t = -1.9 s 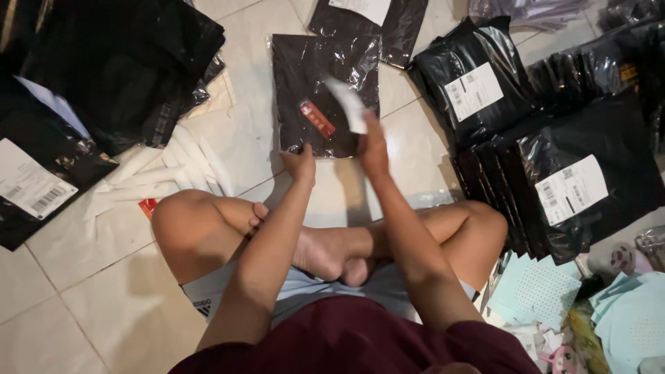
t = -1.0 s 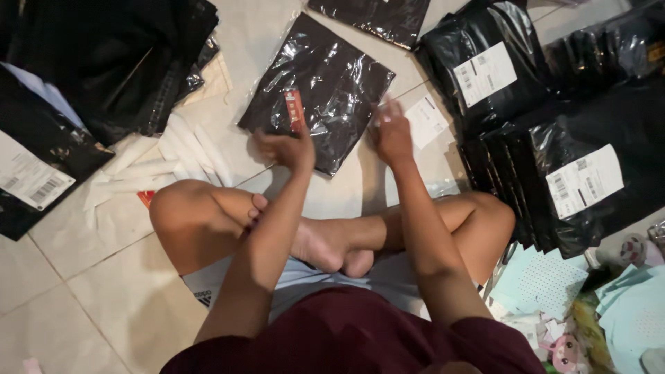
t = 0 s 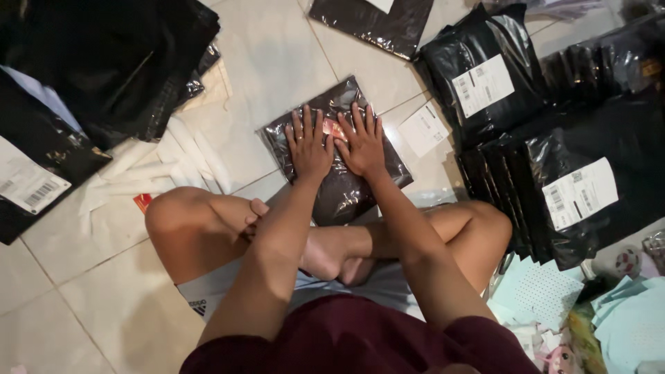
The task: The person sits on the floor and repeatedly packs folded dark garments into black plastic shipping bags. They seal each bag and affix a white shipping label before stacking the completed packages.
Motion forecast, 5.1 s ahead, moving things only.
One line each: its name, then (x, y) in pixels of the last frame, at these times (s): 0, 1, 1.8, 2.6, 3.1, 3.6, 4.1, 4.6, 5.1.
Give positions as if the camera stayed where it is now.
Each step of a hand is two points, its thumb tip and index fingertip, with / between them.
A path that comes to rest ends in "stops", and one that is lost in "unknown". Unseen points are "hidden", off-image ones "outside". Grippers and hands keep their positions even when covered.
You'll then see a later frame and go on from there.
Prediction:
dark folded garment in clear wrap with red tag: (336, 151) (334, 136) (339, 125) (312, 134) (306, 133) (292, 134) (243, 152) (244, 141) (319, 149)
black plastic shipping bag: (114, 60) (114, 60) (114, 60) (114, 60) (106, 93) (116, 87) (99, 97) (102, 107) (151, 107)
left hand: (332, 135)/(319, 110) (310, 152)/(295, 140) (340, 179)/(336, 144) (152, 72)/(141, 41) (187, 99)/(158, 70) (173, 91)/(167, 83) (178, 109)/(179, 104) (174, 126)/(175, 120) (284, 126)/(284, 127)
right hand: (335, 140)/(340, 113) (378, 154)/(387, 136) (334, 143)/(346, 123) (319, 165)/(328, 147) (328, 153)/(324, 147) (322, 156)/(313, 145) (283, 151)/(266, 148) (267, 136)/(262, 130) (312, 150)/(314, 150)

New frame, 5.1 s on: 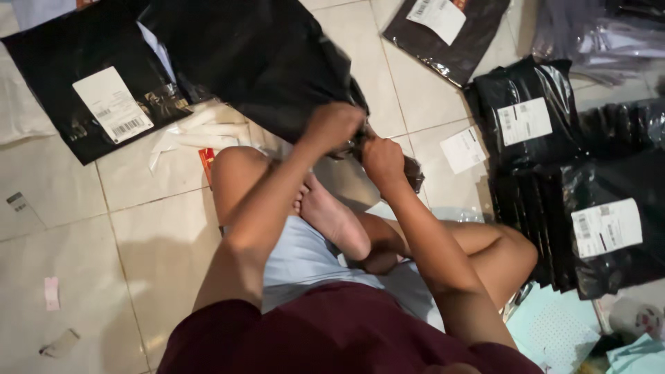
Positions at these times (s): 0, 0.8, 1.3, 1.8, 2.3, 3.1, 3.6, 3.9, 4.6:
dark folded garment in clear wrap with red tag: (376, 151) (392, 186) (370, 180) hidden hidden hidden hidden hidden hidden
black plastic shipping bag: (265, 68) (381, 132) (373, 111) (376, 100) (381, 101) (376, 95) (379, 102) (370, 104) (375, 110)
left hand: (357, 118)/(355, 120) (368, 176)/(359, 156) (342, 163)/(342, 152) (373, 188)/(376, 167) (378, 192)/(372, 176) (349, 154)/(347, 154) (327, 151)/(323, 154) (325, 155)/(318, 156) (320, 157)/(314, 156)
right hand: (370, 150)/(371, 151) (393, 152)/(395, 155) (377, 144)/(392, 126) (379, 164)/(382, 155) (382, 172)/(388, 154) (382, 176)/(389, 164) (435, 144)/(439, 143) (359, 149)/(361, 143) (367, 174)/(367, 172)

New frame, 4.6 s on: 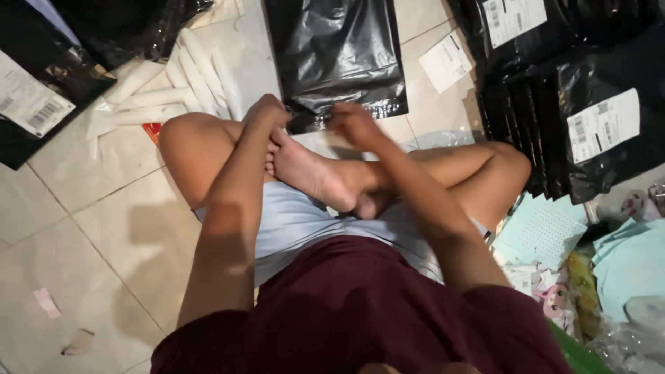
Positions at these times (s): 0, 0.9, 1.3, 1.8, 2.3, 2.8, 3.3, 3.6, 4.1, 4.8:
white shipping label: (446, 62) (446, 62) (446, 62) (446, 62) (446, 62) (446, 62) (446, 62) (463, 74) (434, 69) (417, 82)
black plastic shipping bag: (338, 50) (331, 59) (340, 61) (333, 47) (329, 48) (332, 50) (333, 34) stops
left hand: (287, 118)/(280, 117) (250, 85)/(253, 79) (281, 111)/(286, 108) (271, 94)/(268, 92) (265, 84)/(258, 86) (279, 94)/(277, 80) (293, 97)/(286, 57) (273, 72)/(274, 61) (368, 123)/(368, 113) (360, 118)/(361, 115)
right hand: (341, 130)/(341, 127) (453, 122)/(455, 119) (406, 120)/(397, 115) (401, 95)/(401, 92) (396, 96)/(398, 94) (379, 105)/(383, 95) (421, 86)/(448, 76) (445, 89)/(472, 94) (418, 100)/(420, 97) (405, 109)/(413, 99)

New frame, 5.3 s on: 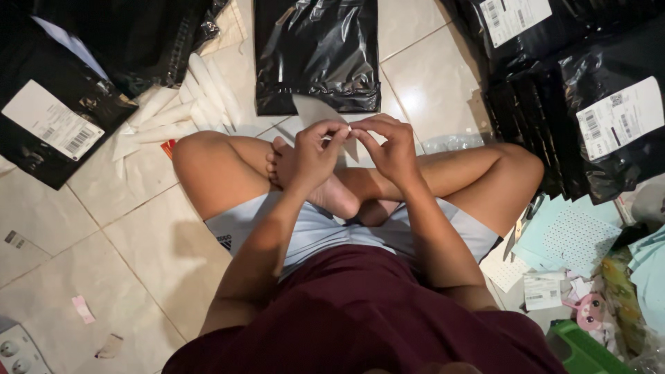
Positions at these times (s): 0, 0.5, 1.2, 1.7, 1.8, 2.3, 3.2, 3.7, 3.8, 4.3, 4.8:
white shipping label: (324, 123) (346, 144) (425, 112) (523, 54) (480, 83) (365, 116) (291, 66) (288, 62) (290, 62) (301, 69) (389, 77)
white label backing paper: hidden hidden (338, 123) (457, 113) (459, 111) (469, 99) stops
left hand: (345, 130)/(347, 129) (346, 140)/(343, 138) (308, 132)/(305, 131) (445, 139)/(448, 125) (443, 138)/(448, 129) (320, 98)/(351, 102) (286, 93)/(281, 95) (297, 66)/(286, 44) (298, 72)/(286, 42) (273, 71)/(245, 48) (358, 65)/(346, 51)
right hand: (354, 132)/(353, 123) (350, 144)/(351, 137) (465, 104)/(459, 104) (519, 123)/(516, 112) (486, 142)/(485, 135) (385, 90)/(384, 78) (303, 37)/(303, 32) (285, 85)/(285, 49) (288, 86)/(288, 50) (341, 80)/(364, 51) (367, 133)/(373, 90)

